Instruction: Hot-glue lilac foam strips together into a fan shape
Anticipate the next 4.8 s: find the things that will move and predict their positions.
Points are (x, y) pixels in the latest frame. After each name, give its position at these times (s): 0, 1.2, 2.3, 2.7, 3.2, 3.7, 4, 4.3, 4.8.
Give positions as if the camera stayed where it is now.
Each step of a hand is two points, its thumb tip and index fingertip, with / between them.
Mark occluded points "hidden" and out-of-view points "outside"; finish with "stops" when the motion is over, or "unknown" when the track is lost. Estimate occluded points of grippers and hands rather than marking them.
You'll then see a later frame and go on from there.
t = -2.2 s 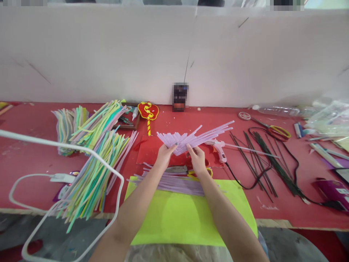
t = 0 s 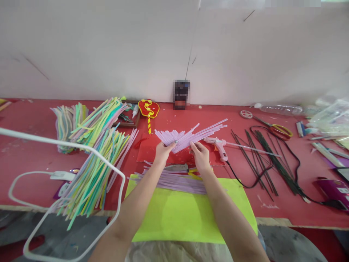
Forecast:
lilac strip fan: (182, 140) (183, 148) (183, 137) (185, 138) (184, 139) (172, 137) (174, 139) (176, 143) (178, 144)
pink hot glue gun: (219, 146) (219, 146) (219, 146) (219, 146) (219, 146) (219, 146) (219, 146) (219, 146) (217, 138)
left hand: (177, 142)/(174, 140) (175, 141)/(176, 134) (178, 143)/(177, 142) (179, 145)/(178, 143) (182, 146)/(180, 143) (173, 142)/(170, 141) (173, 144)/(169, 142) (171, 140)/(172, 146) (168, 143)/(169, 145)

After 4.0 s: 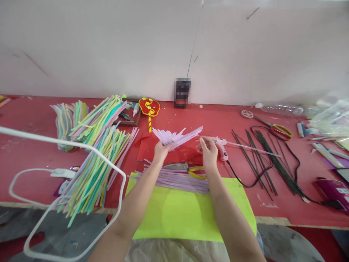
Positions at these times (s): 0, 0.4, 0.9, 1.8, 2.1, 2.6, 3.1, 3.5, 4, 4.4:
lilac strip fan: (174, 138) (177, 141) (178, 143) (183, 138) stops
pink hot glue gun: (220, 144) (220, 144) (219, 139) (217, 130) (210, 132) (209, 133) (210, 134) (204, 136) (202, 136) (201, 136)
left hand: (173, 143)/(169, 141) (172, 139)/(172, 145) (169, 142)/(169, 143) (178, 147)/(180, 144) (178, 146)/(180, 144) (181, 146)/(185, 143) (181, 147)/(185, 144) (180, 147)/(184, 146) stops

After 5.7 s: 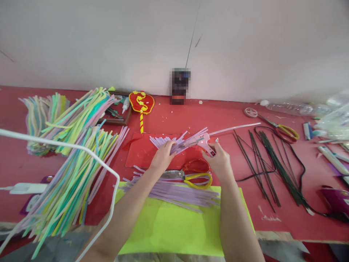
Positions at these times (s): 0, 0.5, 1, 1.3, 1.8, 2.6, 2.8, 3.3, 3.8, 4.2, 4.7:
pink hot glue gun: (202, 141) (205, 140) (208, 139) (210, 139) (212, 139) (214, 139) (215, 139) (221, 140) (234, 141) stops
left hand: (174, 152)/(177, 145) (174, 153)/(177, 145) (174, 153)/(177, 146) (174, 153)/(177, 146) (174, 152)/(177, 146) (174, 152)/(177, 146) (174, 152)/(177, 146) (174, 152)/(178, 146) (181, 152)/(183, 143) (187, 150)/(189, 141) (188, 149)/(189, 137)
right hand: (203, 151)/(206, 147) (206, 151)/(209, 145) (208, 150)/(211, 145) (209, 150)/(212, 145) (211, 149)/(215, 145) (213, 148)/(217, 144) (213, 149)/(218, 145) (216, 148)/(224, 146) (226, 149)/(235, 148) (226, 148)/(235, 148) (224, 147)/(234, 148)

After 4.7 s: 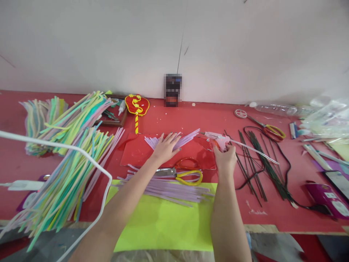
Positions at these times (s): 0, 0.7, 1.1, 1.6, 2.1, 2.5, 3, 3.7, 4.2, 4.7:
pink hot glue gun: (221, 140) (213, 138) (205, 137) stops
left hand: (180, 148)/(181, 137) (179, 149)/(182, 141) (179, 148)/(182, 140) (176, 149)/(178, 137) (173, 150)/(177, 141) (170, 149)/(172, 146) stops
right hand: (214, 146)/(223, 147) (209, 144)/(215, 146) (200, 142)/(210, 142) (185, 146)/(182, 139) (182, 149)/(180, 141) (182, 149)/(180, 141) (182, 149)/(176, 145) (200, 144)/(195, 141) (185, 140)/(182, 136) (181, 144)/(177, 141)

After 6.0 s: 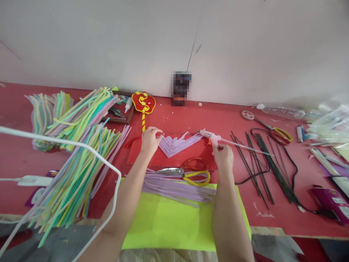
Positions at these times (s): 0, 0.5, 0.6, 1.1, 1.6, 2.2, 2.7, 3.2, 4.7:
left hand: (161, 135)/(162, 132) (166, 144)/(170, 138) (166, 143)/(170, 138) (166, 141)/(169, 138) (172, 144)/(172, 144) (159, 135)/(163, 129) (145, 133)/(146, 129) (152, 134)/(152, 132) (168, 139)/(166, 137)

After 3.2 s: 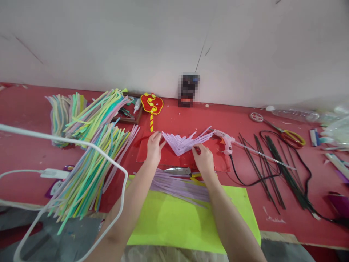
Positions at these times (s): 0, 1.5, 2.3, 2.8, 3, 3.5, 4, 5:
left hand: (161, 134)/(160, 132) (176, 139)/(174, 136) (175, 139)/(172, 136) (175, 140)/(172, 136) (174, 139)/(171, 135) (174, 138)/(170, 134) (167, 139)/(163, 129) (190, 175)/(190, 173)
right hand: (194, 149)/(193, 149) (193, 143)/(192, 147) (199, 142)/(200, 141) (201, 142)/(204, 142) (207, 140)/(209, 139) (205, 141)/(207, 140) (206, 141)/(205, 141) (209, 140)/(208, 139)

